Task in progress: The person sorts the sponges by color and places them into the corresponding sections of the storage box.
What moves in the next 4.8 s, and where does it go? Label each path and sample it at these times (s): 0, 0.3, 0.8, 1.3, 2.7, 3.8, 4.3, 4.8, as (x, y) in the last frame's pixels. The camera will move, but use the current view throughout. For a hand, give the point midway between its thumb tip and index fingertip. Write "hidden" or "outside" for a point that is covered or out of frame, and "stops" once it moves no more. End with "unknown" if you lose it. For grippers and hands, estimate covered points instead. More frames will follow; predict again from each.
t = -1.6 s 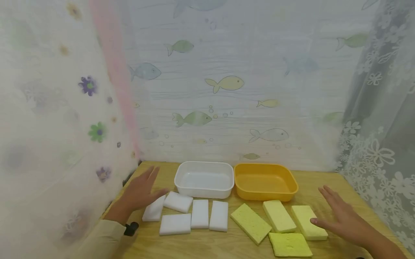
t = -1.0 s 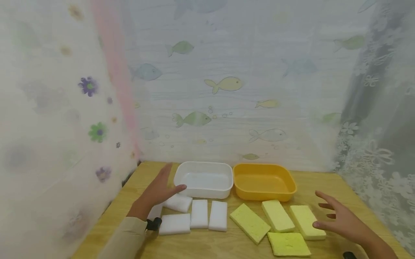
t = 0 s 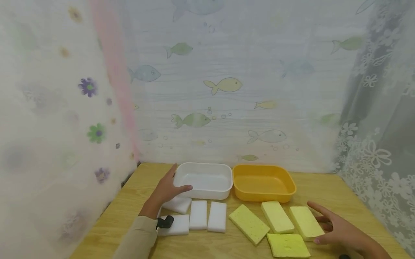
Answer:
pale yellow sponge: (307, 222) (307, 222) (307, 221) (306, 212) (270, 180) (238, 170) (226, 169) (214, 169)
right hand: (310, 215) (309, 216) (309, 214) (309, 207) (271, 178) (237, 169) (225, 168) (214, 168)

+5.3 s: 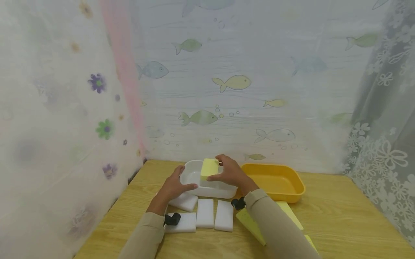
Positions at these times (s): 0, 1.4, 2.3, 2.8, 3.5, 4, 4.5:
pale yellow sponge: (209, 169) (197, 178) stops
right hand: (209, 168) (196, 169) (206, 166) (216, 168) (242, 174) (259, 188) (278, 199)

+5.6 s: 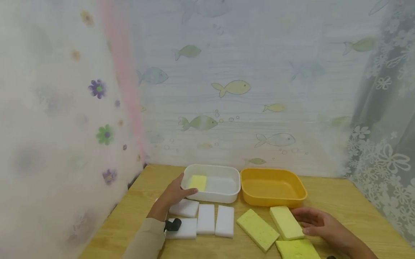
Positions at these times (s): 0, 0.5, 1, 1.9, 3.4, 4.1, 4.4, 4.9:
pale yellow sponge: (287, 222) (287, 223) (287, 227) (292, 238) (290, 235) (289, 233) (285, 225) (271, 212)
right hand: (296, 217) (295, 218) (294, 222) (290, 224) (291, 224) (291, 221) (288, 213) (277, 201)

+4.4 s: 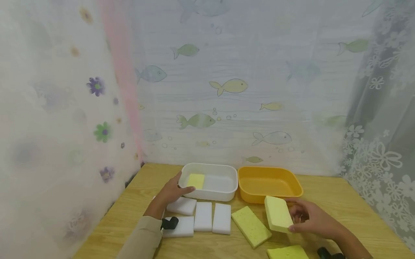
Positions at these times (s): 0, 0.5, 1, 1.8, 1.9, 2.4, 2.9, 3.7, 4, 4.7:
pale yellow sponge: (279, 214) (268, 200) (255, 191) (239, 179) (237, 178) (225, 176) (219, 175) (212, 175) (211, 175) (213, 182)
right hand: (284, 210) (273, 198) (260, 190) (243, 177) (240, 176) (229, 175) (223, 174) (215, 174) stops

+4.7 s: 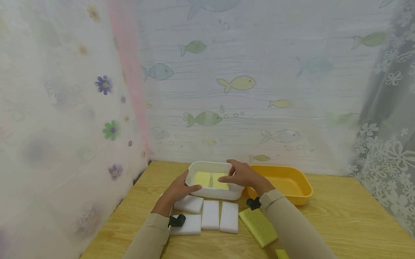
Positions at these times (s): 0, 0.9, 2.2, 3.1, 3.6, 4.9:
bright yellow sponge: (282, 255) (282, 255) (282, 255) (282, 255) (302, 257) (297, 250)
right hand: (221, 170) (236, 180) (297, 216) (306, 239) stops

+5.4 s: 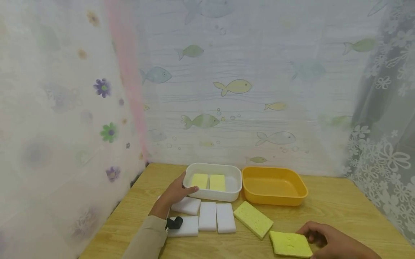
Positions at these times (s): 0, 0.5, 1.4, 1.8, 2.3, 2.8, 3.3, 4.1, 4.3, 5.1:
bright yellow sponge: (290, 244) (290, 243) (288, 238) (279, 228) (269, 210) (258, 199) (251, 189) (241, 181) (237, 178) (230, 176)
right hand: (303, 242) (303, 241) (299, 238) (293, 231) (281, 217) (269, 208) (259, 200) (246, 190) (242, 188) (237, 186)

